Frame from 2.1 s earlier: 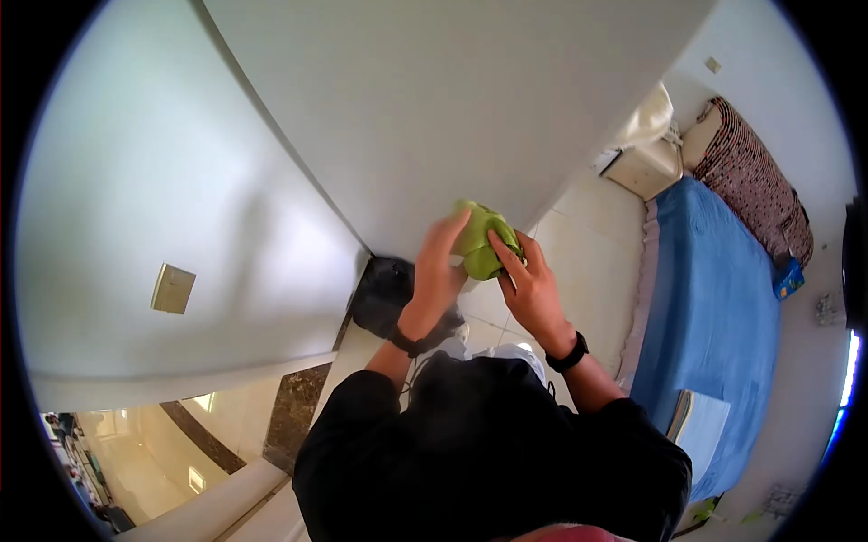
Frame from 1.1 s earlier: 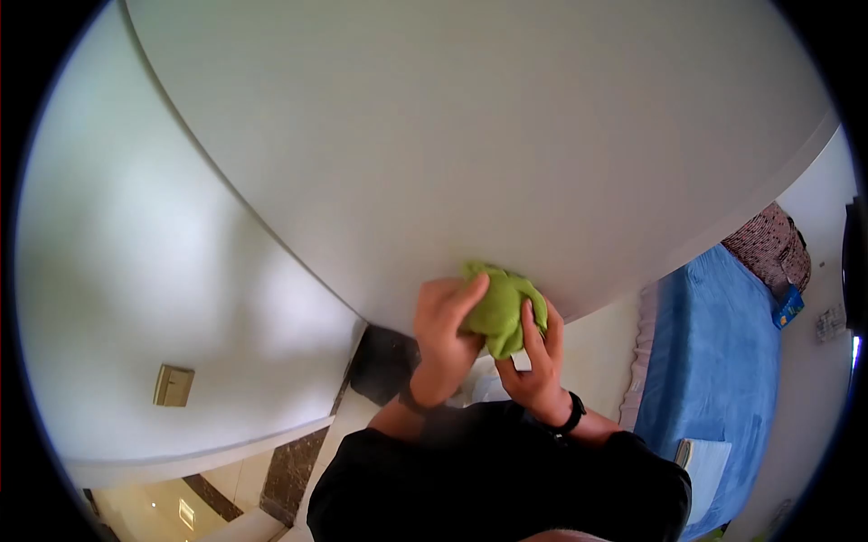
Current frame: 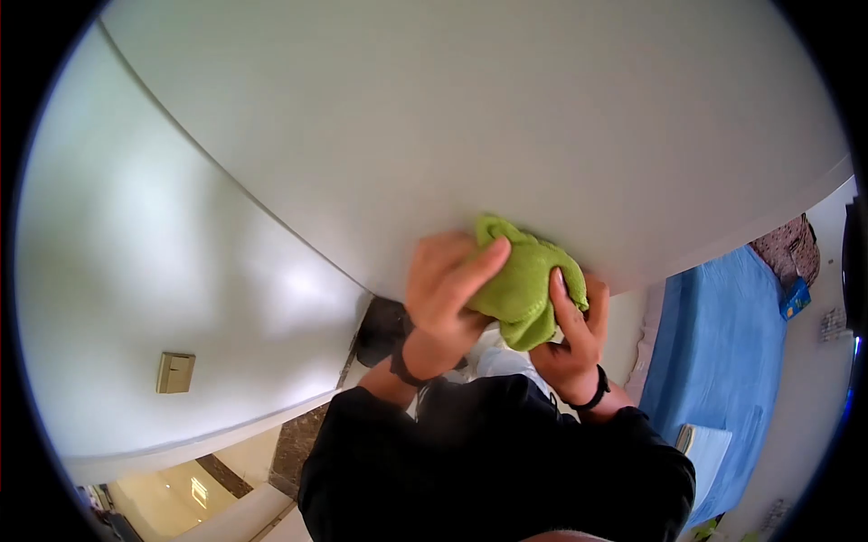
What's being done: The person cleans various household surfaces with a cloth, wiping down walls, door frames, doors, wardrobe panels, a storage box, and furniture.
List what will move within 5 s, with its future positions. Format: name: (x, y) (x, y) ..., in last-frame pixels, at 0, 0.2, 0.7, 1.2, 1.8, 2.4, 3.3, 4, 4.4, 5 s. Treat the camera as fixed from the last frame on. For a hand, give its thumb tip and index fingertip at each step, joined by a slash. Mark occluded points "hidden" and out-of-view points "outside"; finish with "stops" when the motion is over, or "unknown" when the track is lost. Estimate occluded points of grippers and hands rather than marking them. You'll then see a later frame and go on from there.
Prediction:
green cleaning cloth: (526, 282) (530, 310) (430, 288) (559, 326) (592, 327) (550, 309) (543, 236) (542, 235) (559, 216) (544, 235)
left hand: (510, 283)/(505, 240) (509, 311)/(521, 279) (417, 278)/(404, 257) (536, 318)/(555, 299) (588, 330)/(598, 321) (554, 324)/(562, 303) (557, 248)/(554, 224) (552, 255)/(550, 231) (572, 238)/(571, 211) (554, 258)/(556, 236)
right hand: (531, 309)/(549, 266) (543, 330)/(546, 297) (452, 311)/(440, 272) (557, 346)/(575, 313) (563, 350)/(601, 308) (549, 312)/(540, 296) (539, 251)/(536, 236) (541, 246)/(541, 227) (558, 225)/(554, 203) (541, 244)/(540, 231)

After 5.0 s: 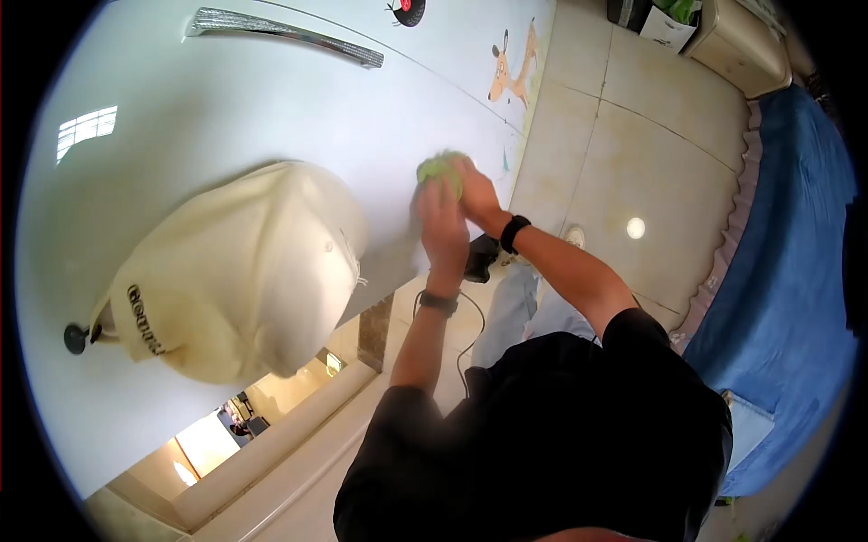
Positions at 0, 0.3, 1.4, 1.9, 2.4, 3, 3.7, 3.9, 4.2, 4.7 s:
green cleaning cloth: (439, 173) (396, 224) (406, 72) (286, 41) (365, 21) outside outside outside outside outside
left hand: (456, 205)/(447, 177) (416, 256)/(400, 230) (426, 106)/(384, 75) (310, 69)/(248, 58) (386, 40)/(334, 22) outside unknown
right hand: (442, 183)/(445, 162) (405, 230)/(398, 204) (434, 89)/(397, 48) (316, 39)/(260, 22) (399, 14)/(342, 10) outside outside outside outside outside

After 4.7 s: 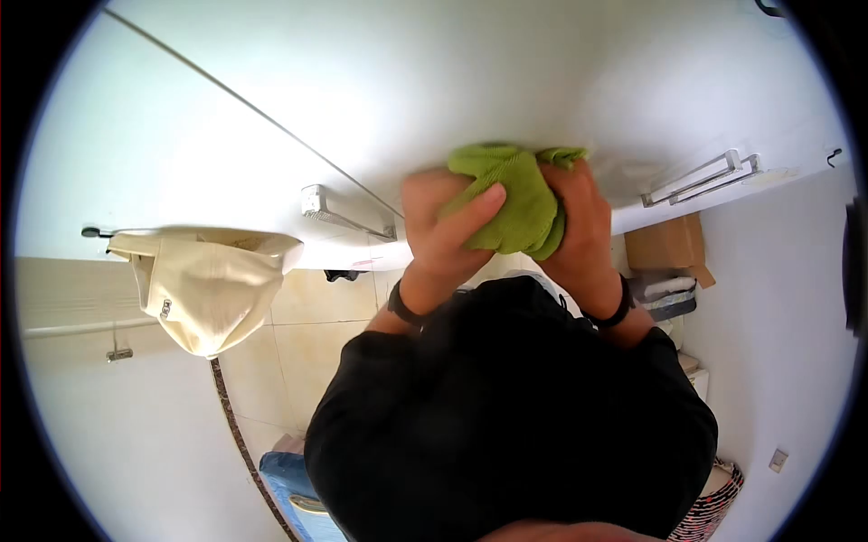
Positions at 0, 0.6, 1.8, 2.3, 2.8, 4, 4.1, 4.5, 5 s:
green cleaning cloth: (509, 199) (514, 234) (595, 197) (585, 219) (538, 219) (665, 215) (670, 214) (687, 205) (677, 221)
left hand: (510, 206)/(506, 188) (499, 249)/(510, 218) (572, 224)/(594, 195) (568, 237)/(587, 212) (515, 235)/(533, 205) (647, 225)/(663, 201) (651, 224)/(673, 198) (664, 212)/(693, 187) (660, 237)/(682, 210)
right hand: (508, 207)/(535, 160) (521, 241)/(525, 212) (587, 195)/(616, 175) (575, 219)/(595, 203) (529, 213)/(551, 197) (662, 226)/(681, 195) (665, 225)/(684, 194) (685, 214)/(701, 185) (674, 232)/(687, 207)

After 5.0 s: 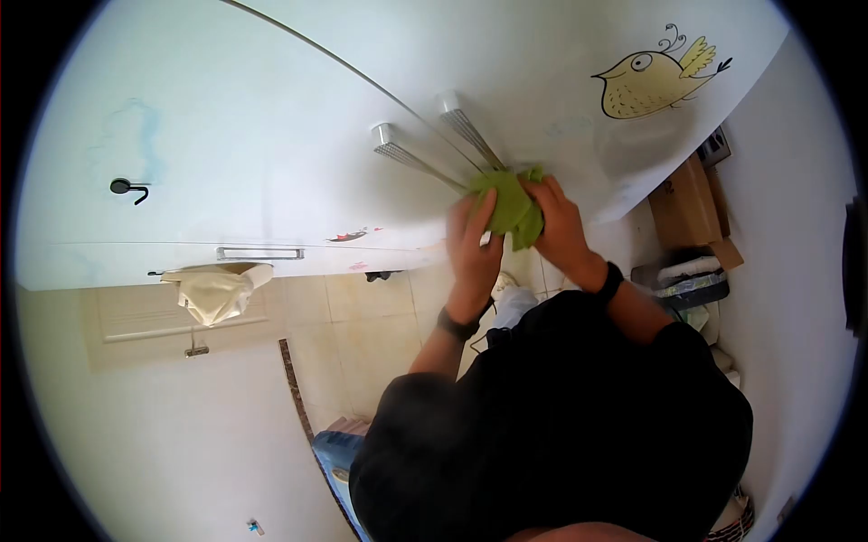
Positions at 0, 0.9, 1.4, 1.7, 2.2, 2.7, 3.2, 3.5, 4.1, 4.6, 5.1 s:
green cleaning cloth: (509, 203) (520, 198) (515, 191) (476, 142) (619, 119) (579, 128) (676, 143) (604, 147) (706, 133) (590, 165) (692, 141)
left hand: (496, 226)/(490, 192) (508, 209)/(508, 184) (505, 201)/(487, 169) (469, 155)/(417, 123) (596, 150)/(618, 112) (572, 143)/(570, 118) (660, 159)/(688, 135) (589, 164)/(611, 138) (692, 147)/(719, 124) (591, 184)/(609, 155) (678, 156)/(706, 132)
right hand: (519, 215)/(520, 183) (527, 202)/(528, 174) (520, 197)/(520, 156) (486, 158)/(484, 92) (612, 127)/(642, 92) (583, 132)/(599, 97) (650, 147)/(675, 135) (590, 152)/(608, 125) (684, 132)/(706, 126) (583, 165)/(594, 151) (658, 143)/(684, 138)

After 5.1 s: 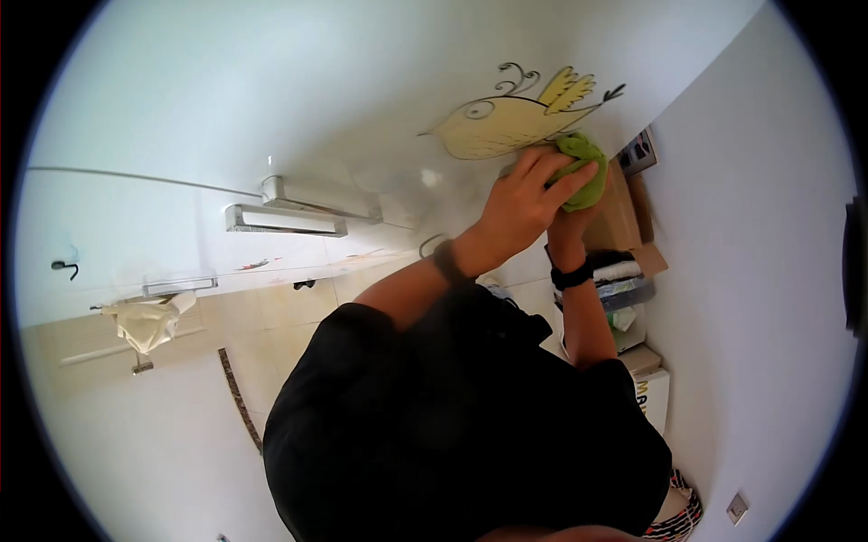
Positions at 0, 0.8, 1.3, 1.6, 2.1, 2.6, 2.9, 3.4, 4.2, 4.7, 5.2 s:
green cleaning cloth: (579, 169) (549, 138) (475, 199) (489, 208) (552, 190) (480, 195) (539, 184) (419, 334) (580, 445) (610, 422) (600, 432)
left hand: (557, 190)/(589, 165) (521, 164)/(565, 132) (458, 215)/(475, 189) (472, 224)/(486, 200) (530, 206)/(554, 181) (469, 215)/(485, 185) (519, 210)/(536, 177) (414, 344)/(409, 322) (575, 456)/(588, 436) (606, 429)/(608, 414) (595, 436)/(596, 429)
right hand: (543, 170)/(576, 163) (509, 141)/(557, 115) (458, 194)/(484, 175) (482, 206)/(502, 190) (532, 192)/(558, 176) (467, 202)/(488, 177) (520, 189)/(546, 168) (430, 341)/(431, 327) (573, 451)/(589, 440) (606, 428)/(618, 417) (596, 436)/(606, 428)

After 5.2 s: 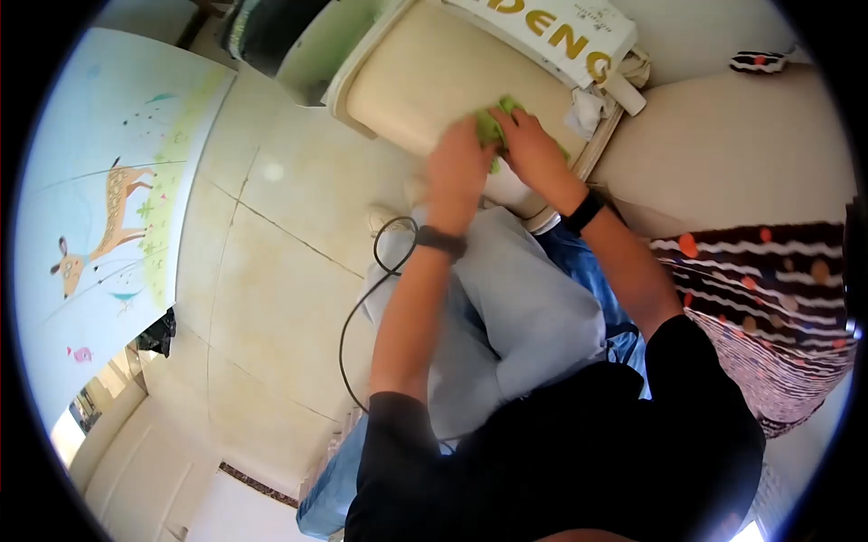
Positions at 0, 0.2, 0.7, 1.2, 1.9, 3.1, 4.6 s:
green cleaning cloth: (494, 129) (508, 145) (460, 87) (540, 166) (443, 118) (482, 140) (525, 121)
left hand: (492, 146)/(472, 129) (494, 156)/(476, 137) (450, 89)/(438, 74) (537, 165)/(532, 143) (434, 123)/(421, 102) (471, 146)/(467, 128) (506, 95)/(502, 90)
right hand: (505, 150)/(492, 107) (510, 154)/(500, 124) (475, 88)/(464, 64) (550, 173)/(552, 156) (456, 123)/(449, 103) (488, 153)/(489, 128) (525, 113)/(531, 88)

